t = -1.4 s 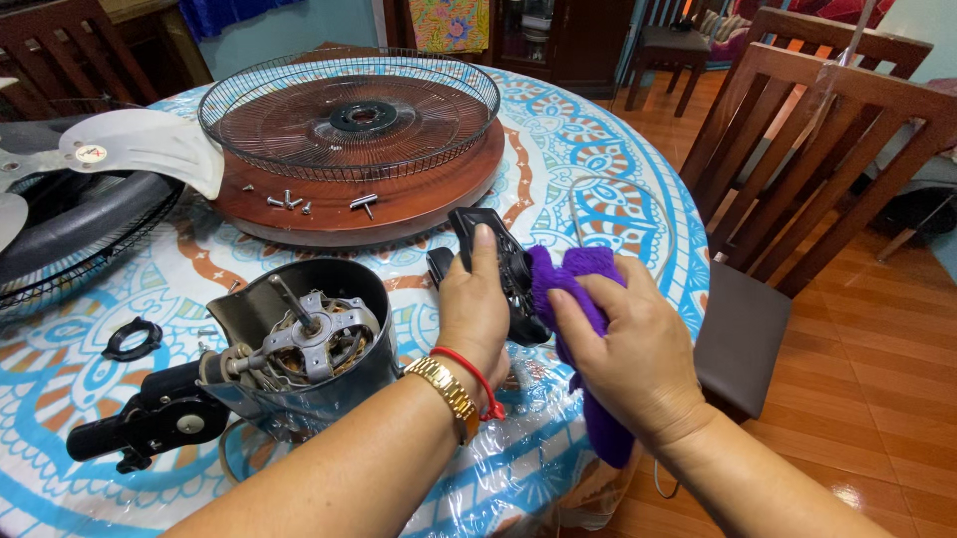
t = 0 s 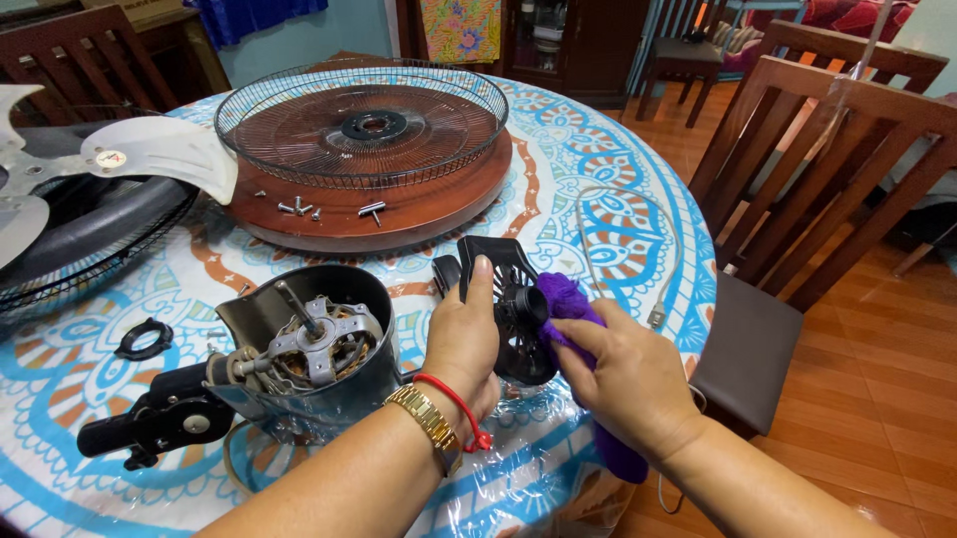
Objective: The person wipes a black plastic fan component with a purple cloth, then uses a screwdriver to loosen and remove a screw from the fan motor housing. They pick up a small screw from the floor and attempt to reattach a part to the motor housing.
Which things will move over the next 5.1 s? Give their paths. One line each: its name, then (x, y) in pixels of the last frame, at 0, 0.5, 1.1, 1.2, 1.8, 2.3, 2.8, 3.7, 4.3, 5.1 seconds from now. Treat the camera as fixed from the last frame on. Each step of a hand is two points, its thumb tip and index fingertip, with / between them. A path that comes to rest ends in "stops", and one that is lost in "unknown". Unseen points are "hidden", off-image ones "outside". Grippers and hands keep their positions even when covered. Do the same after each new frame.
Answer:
black plastic vented motor cover: (508, 311) (502, 326) (516, 301) (522, 308) (504, 371) (535, 340) (518, 337) (519, 360) (529, 352) (528, 361)
purple cloth: (586, 359) (624, 385) (565, 415) (565, 405) (553, 359) (615, 390) (569, 379) (559, 377) (547, 420) (587, 421)
left hand: (476, 260)/(510, 275) (470, 265)/(492, 288) (515, 272)/(526, 315) (521, 278)/(532, 318) (474, 260)/(501, 306) (471, 262)/(508, 295) (487, 238)/(543, 273) (483, 259)/(538, 280) (496, 266)/(541, 304) (518, 265)/(551, 297)
right hand: (557, 345)/(552, 325) (595, 328)/(594, 314) (528, 342)/(537, 333) (541, 320)/(544, 321) (512, 319)/(516, 302) (617, 281)/(594, 290) (548, 316)/(537, 281) (511, 312)/(508, 285) (538, 423)/(518, 394) (573, 352)/(563, 319)

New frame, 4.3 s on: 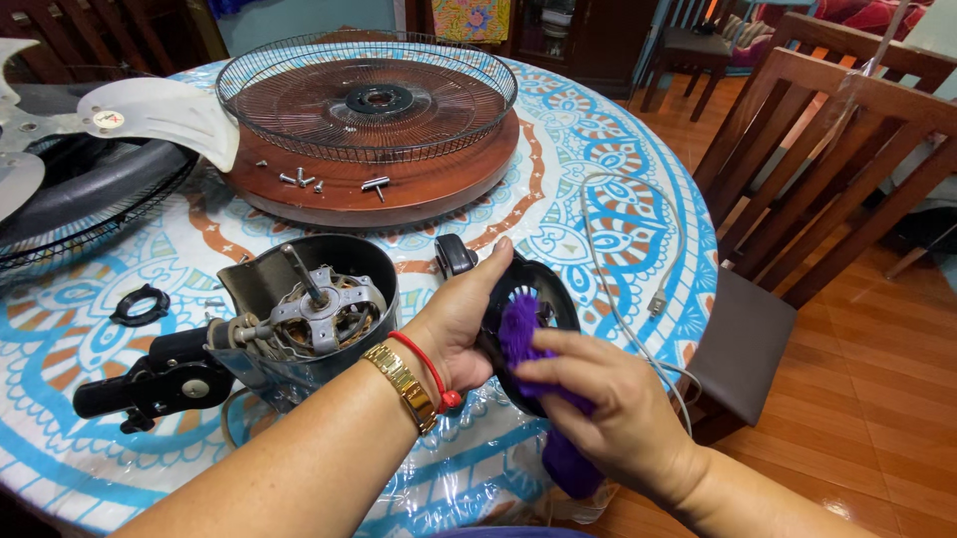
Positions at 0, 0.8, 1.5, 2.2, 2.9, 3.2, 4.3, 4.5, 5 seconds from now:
black plastic vented motor cover: (534, 329) (534, 335) (539, 338) (511, 345) (522, 321) (515, 333) (527, 272) (543, 270) (546, 259)
purple cloth: (550, 392) (588, 396) (595, 380) (553, 430) (577, 345) (582, 382) (560, 385) (563, 397) (561, 403)
left hand: (505, 243)/(548, 282) (528, 241)/(559, 274) (532, 243)/(568, 276) (526, 256)/(560, 295) (522, 219)/(560, 252) (521, 236)/(557, 278) (512, 178)/(553, 215) (527, 187)/(564, 219) (532, 186)/(566, 196)
right hand: (541, 395)/(523, 365) (578, 330)/(569, 298) (573, 344)/(571, 301) (533, 340)/(527, 314) (555, 315)/(547, 281) (556, 316)/(548, 291) (554, 346)/(556, 302) (564, 325)/(551, 303) (547, 372)/(534, 299)

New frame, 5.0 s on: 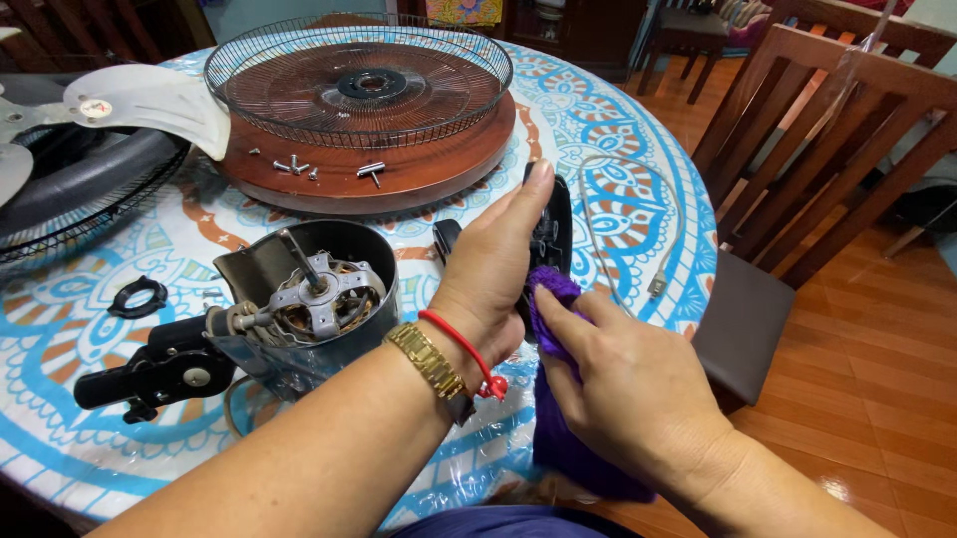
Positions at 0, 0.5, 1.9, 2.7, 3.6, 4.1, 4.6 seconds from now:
black plastic vented motor cover: (549, 247) (562, 264) (577, 302) (552, 268) (543, 277) (550, 272) (554, 269)
purple cloth: (565, 392) (602, 375) (563, 350) (580, 376) (579, 376) (565, 391) (567, 404)
left hand: (535, 171)/(569, 181) (550, 184)/(583, 201) (551, 234)/(599, 278) (529, 205)/(572, 241) (529, 204)/(559, 229) (541, 220)/(571, 239) (548, 223)/(570, 232)
right hand: (550, 360)/(537, 287) (588, 364)/(574, 319) (561, 367)/(533, 347) (543, 326)/(550, 295) (539, 325)/(550, 309) (532, 336)/(544, 305) (542, 340)/(550, 303)

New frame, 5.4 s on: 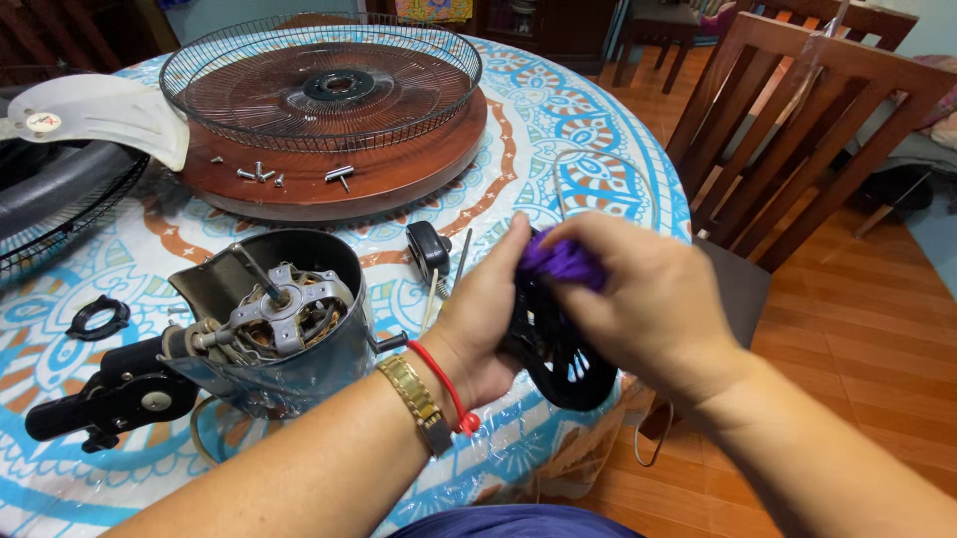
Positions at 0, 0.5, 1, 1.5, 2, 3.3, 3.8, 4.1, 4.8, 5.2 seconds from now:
black plastic vented motor cover: (558, 336) (537, 298) (537, 293) (532, 284) (542, 277) (523, 227) stops
purple cloth: (565, 263) (602, 326) (612, 364) (554, 428) (665, 360) (591, 387) (522, 419) (538, 346) (478, 366) (473, 367)
left hand: (520, 215)/(573, 251) (508, 198)/(560, 240) (521, 193)/(565, 240) (512, 201)/(551, 244) (487, 215)/(504, 239) (579, 347)/(564, 343) (478, 404)/(478, 376) (322, 437)/(337, 397) (109, 321)/(108, 300) (223, 325)/(216, 294)
right hand: (552, 274)/(551, 246) (576, 272)/(573, 262) (622, 274)/(607, 277) (537, 384)/(531, 359) (685, 276)/(661, 268) (611, 304)/(584, 303) (533, 314)/(514, 309) (537, 258)/(530, 252) (454, 337)/(486, 290) (446, 342)/(479, 298)

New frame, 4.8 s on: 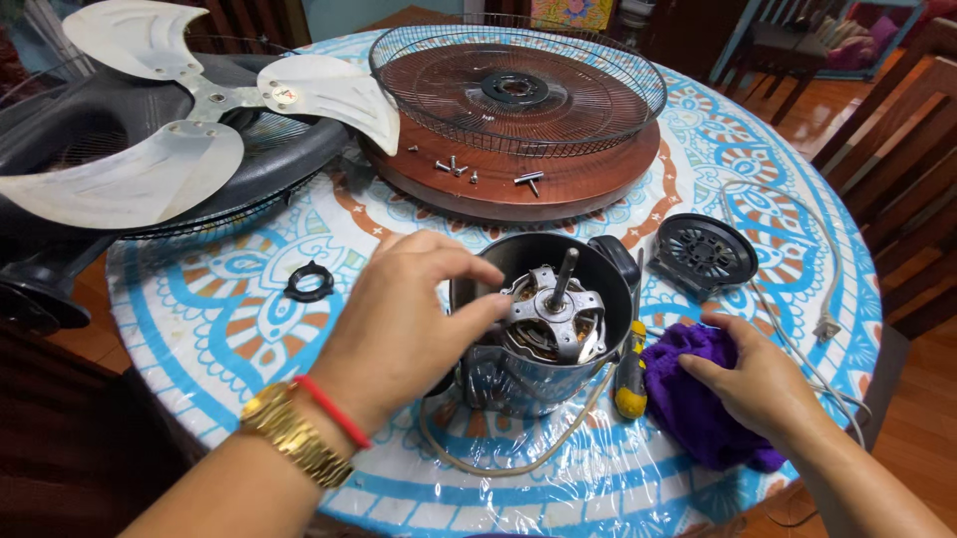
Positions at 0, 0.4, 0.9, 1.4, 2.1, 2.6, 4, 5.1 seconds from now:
left hand: (505, 306)/(493, 285) (561, 322)/(547, 291) (560, 311)/(546, 303) (555, 285)/(551, 272) (588, 319)/(550, 269) (586, 261)/(567, 246) (515, 247)/(493, 250) (447, 227)/(435, 222)
right hand: (683, 362)/(709, 319) (678, 366)/(703, 326) (683, 369)/(701, 332) (681, 370)/(694, 326) (681, 374)/(697, 329) (682, 377)/(695, 330) (682, 381)/(697, 337) (679, 386)/(718, 326)

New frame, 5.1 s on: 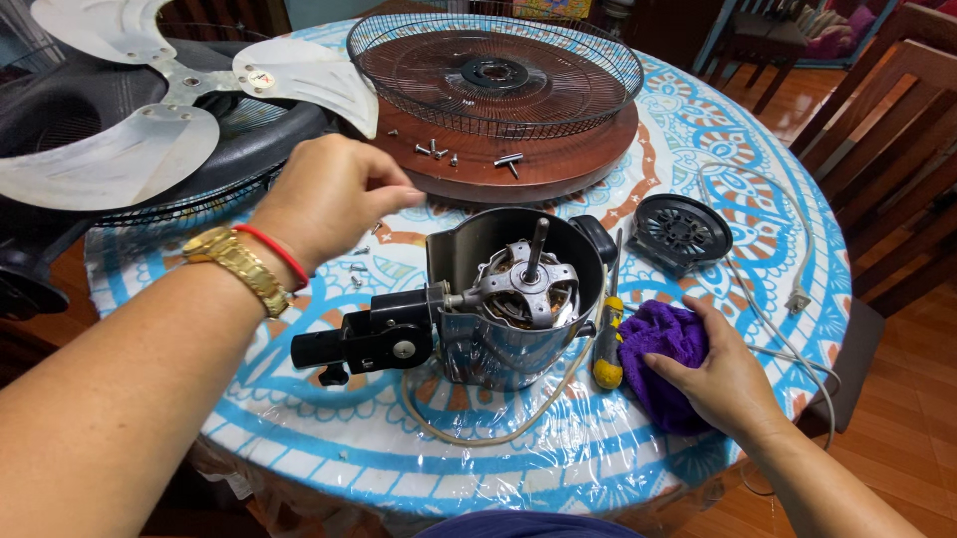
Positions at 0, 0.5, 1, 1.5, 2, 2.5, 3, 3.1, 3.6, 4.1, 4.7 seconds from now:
purple cloth: (667, 365) (664, 364) (725, 326) (690, 336) stops
fan motor in black housing with neck bracket: (513, 296) (513, 296) (499, 308) (505, 306) (510, 313) (516, 297) (504, 297) (503, 301) (494, 305) stops
yellow and black screwdriver: (612, 312) (612, 312) (612, 312) (612, 312) (619, 349) (665, 320) (662, 469) (635, 520) outside outside outside
left hand: (413, 203)/(402, 199) (308, 302)/(322, 256) (297, 351)/(334, 351) (316, 383)/(338, 357) (346, 377)/(358, 311) (381, 377)/(398, 345) (393, 380)/(400, 345) (394, 385)/(400, 348) (403, 408)/(406, 378) (401, 405)/(397, 376) (397, 411)/(387, 370)
right hand: (646, 359)/(685, 301) (653, 356)/(683, 303) (744, 284)/(780, 250) (684, 316)/(717, 270) (592, 365)/(619, 335) (677, 325)/(664, 361) outside/(681, 520) outside outside outside outside

